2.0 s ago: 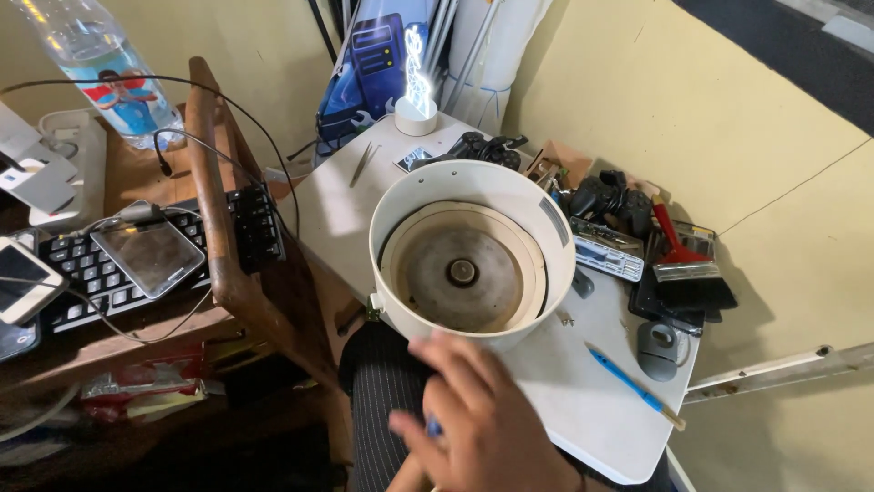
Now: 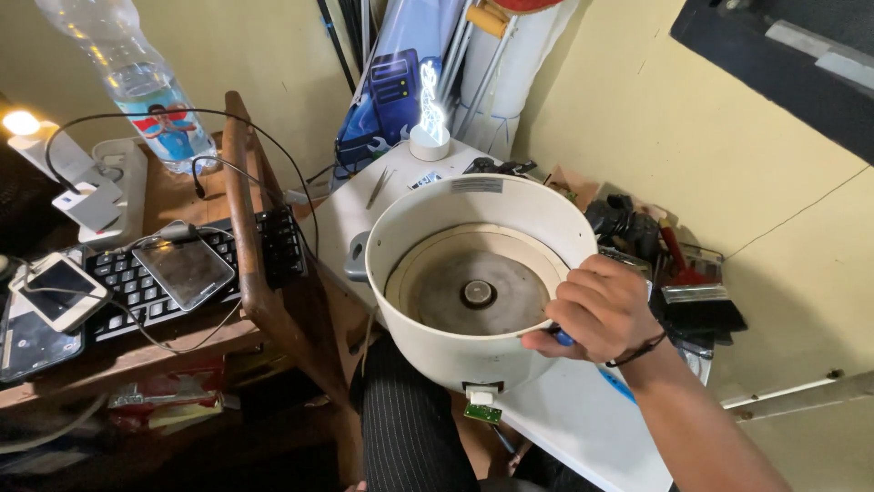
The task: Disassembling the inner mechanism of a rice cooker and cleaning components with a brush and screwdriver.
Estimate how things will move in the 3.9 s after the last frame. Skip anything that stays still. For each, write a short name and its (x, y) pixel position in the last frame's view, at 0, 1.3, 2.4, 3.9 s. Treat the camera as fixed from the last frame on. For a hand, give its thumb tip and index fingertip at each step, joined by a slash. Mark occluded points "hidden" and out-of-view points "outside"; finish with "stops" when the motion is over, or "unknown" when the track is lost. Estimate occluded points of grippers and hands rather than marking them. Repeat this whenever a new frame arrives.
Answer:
white rice cooker body: (481, 280) (506, 290) (518, 304) (519, 302)
blue-handled screwdriver: (561, 336) (546, 407) (471, 239) (469, 240)
left hand: (368, 472)/(364, 467) (424, 303)/(409, 258) (431, 209)/(434, 229) (458, 217)/(440, 234)
right hand: (524, 345)/(561, 321) (510, 392)/(508, 361) (474, 245)/(478, 246) (473, 242)/(487, 263)

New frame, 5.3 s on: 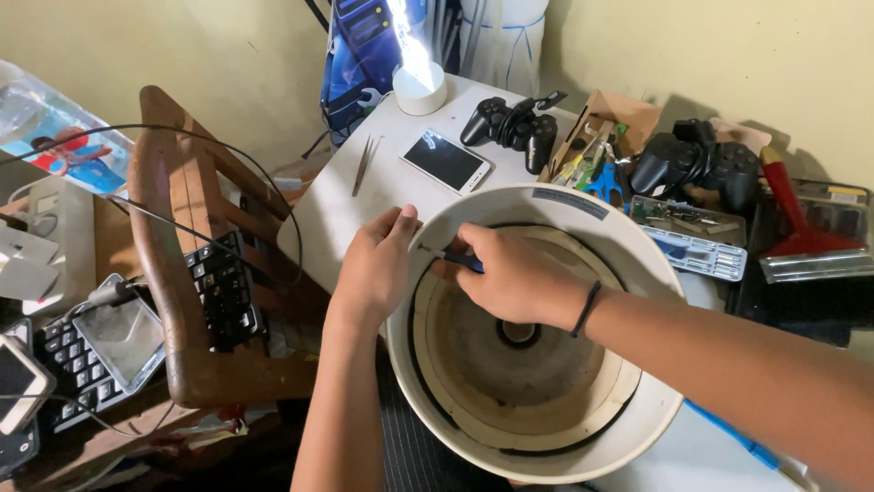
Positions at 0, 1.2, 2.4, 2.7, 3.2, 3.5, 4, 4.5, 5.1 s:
white rice cooker body: (533, 335) (537, 331) (540, 291) (542, 291) (539, 291) (536, 289) (532, 287) stops
blue-handled screwdriver: (457, 258) (452, 257) (441, 309) (442, 303) stops
left hand: (408, 205)/(429, 233) (408, 214)/(420, 254) (423, 204)/(408, 249) (424, 205)/(422, 248) (423, 206)/(410, 249) (425, 204)/(408, 250) (426, 205)/(401, 248) (424, 205)/(408, 249) (427, 202)/(401, 243)
right hand: (447, 266)/(454, 268) (464, 262)/(461, 276) (460, 329)/(485, 336) (462, 319)/(482, 328) (456, 322)/(482, 332) (456, 323)/(480, 327) (461, 332)/(486, 331) (444, 310)/(467, 333) (443, 304)/(443, 326)

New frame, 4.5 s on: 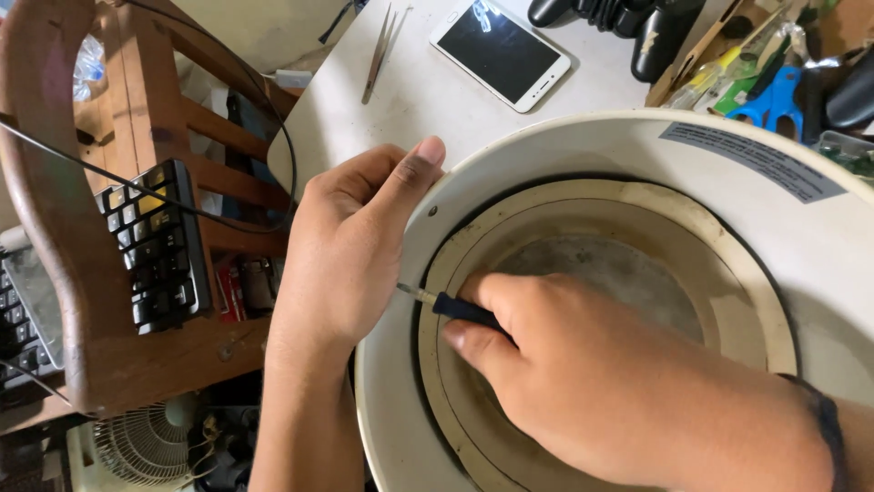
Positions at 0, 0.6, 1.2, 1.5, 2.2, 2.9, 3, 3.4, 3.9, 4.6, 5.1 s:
white rice cooker body: (615, 331) (614, 342) (620, 349) (630, 355) (629, 365) (626, 373) (627, 377) (615, 389) (607, 397) (608, 411) (611, 408)
blue-handled screwdriver: (455, 307) (449, 301) (418, 296) (462, 300) (465, 294) (428, 292) (430, 294) (437, 291) (438, 284) (445, 290) (468, 301)
left hand: (435, 143)/(399, 226) (441, 138)/(387, 214) (439, 140)/(393, 220) (438, 143)/(385, 222) (433, 143)/(392, 224) (430, 143)/(384, 221) (432, 144)/(379, 222) (301, 185)/(391, 172) (365, 215)/(405, 199) stops
right hand: (455, 324)/(489, 363) (454, 315)/(453, 341) (442, 302)/(477, 331) (433, 313)/(453, 329) (435, 315)/(435, 295) (476, 311)/(468, 310) (481, 334)/(480, 336) (452, 279)/(482, 339) (449, 288)/(472, 338) (465, 288)/(503, 349) (449, 323)/(439, 294)

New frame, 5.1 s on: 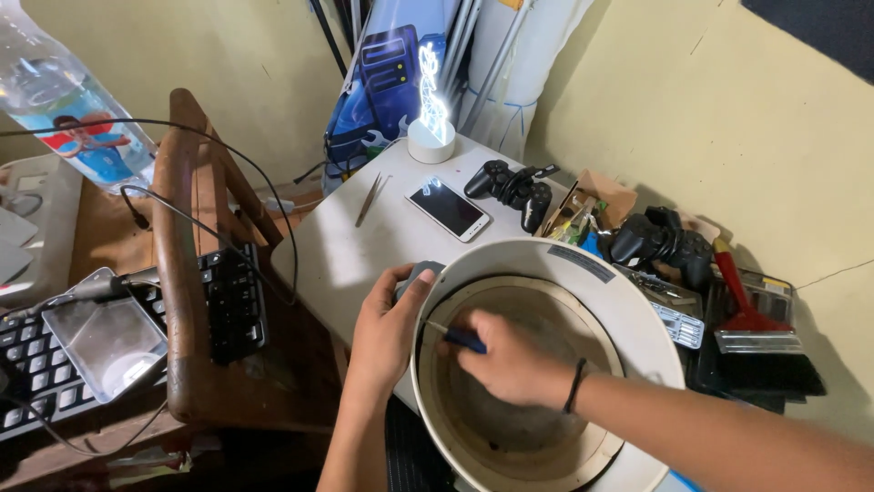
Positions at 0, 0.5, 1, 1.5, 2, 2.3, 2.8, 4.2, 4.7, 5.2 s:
white rice cooker body: (546, 372) (546, 372) (546, 375) (547, 378) (547, 377) (545, 380) (552, 356) (541, 341) (542, 346) (546, 350)
right hand: (448, 349)/(436, 337) (450, 336)/(442, 352) (457, 335)/(469, 344) (461, 343)/(458, 354) (469, 326)/(480, 355) (479, 335)/(481, 366) (461, 370)/(503, 379) (457, 350)/(449, 365) (452, 361)/(469, 354) (462, 334)/(443, 346)

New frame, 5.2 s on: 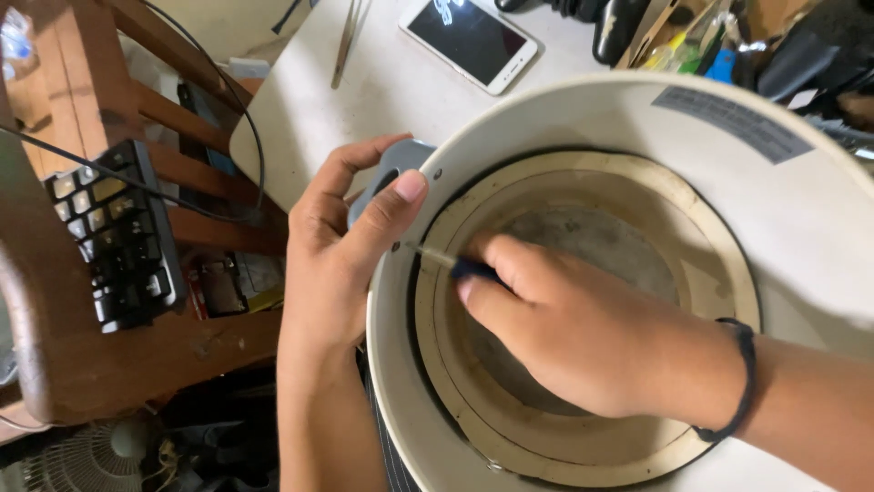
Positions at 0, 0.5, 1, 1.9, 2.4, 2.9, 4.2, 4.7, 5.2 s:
white rice cooker body: (621, 301) (619, 324) (620, 339) (620, 335) (625, 321) (653, 293) (643, 295) stops
blue-handled screwdriver: (464, 268) (469, 193) (483, 181) (485, 242) (514, 214) (499, 224) (497, 215) stops
left hand: (414, 183)/(411, 150) (406, 175)/(413, 148) (408, 171)/(408, 138) (413, 166)/(421, 157) (426, 155)/(447, 162) (462, 134)/(445, 151) (471, 128)/(449, 159) stops
right hand: (463, 275)/(440, 284) (413, 254)/(458, 245) (428, 240)/(465, 212) (495, 256)/(510, 279) (523, 241)/(560, 257) (578, 279)/(540, 257) (518, 250)/(543, 251) (518, 249)/(546, 252) (515, 247)/(545, 258)

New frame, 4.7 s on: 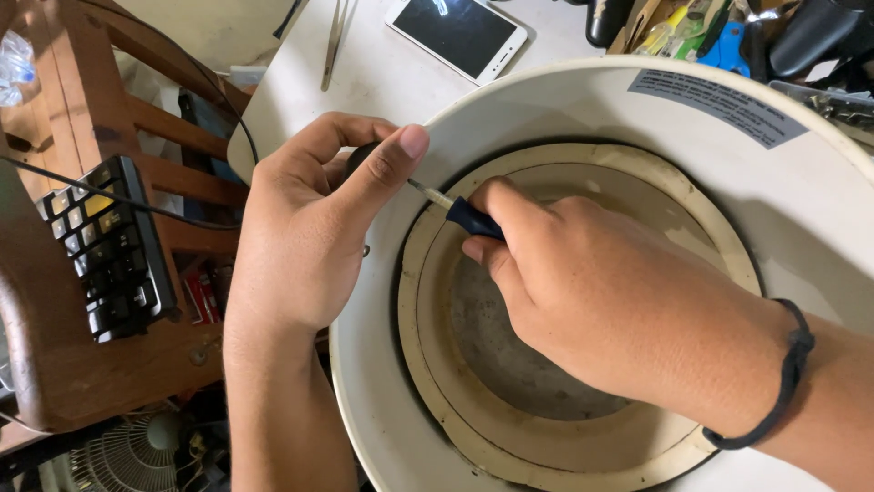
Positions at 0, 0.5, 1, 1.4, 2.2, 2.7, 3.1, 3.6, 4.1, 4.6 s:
white rice cooker body: (604, 301) (601, 300) (606, 301) (608, 303) (612, 330) (603, 344) (589, 356) (579, 354) (579, 345) (592, 325)
blue-handled screwdriver: (464, 215) (466, 213) (465, 214) (469, 213) (459, 214) (460, 202) (471, 188) (449, 190) (437, 181) (484, 171)
left hand: (413, 129)/(405, 162) (414, 130)/(406, 166) (415, 129)/(406, 161) (419, 129)/(410, 165) (414, 123)/(418, 162) (413, 123)/(418, 170) (410, 126)/(415, 176) (395, 117)/(415, 171) (394, 118)/(407, 168) (330, 147)/(392, 166)
right hand: (487, 251)/(517, 254) (482, 249)/(515, 259) (482, 249)/(512, 258) (482, 238)/(511, 267) (471, 238)/(475, 278) (515, 240)/(521, 260) (477, 193)/(454, 188) (467, 187)/(451, 237) (482, 193)/(472, 171) (458, 184)/(501, 172)

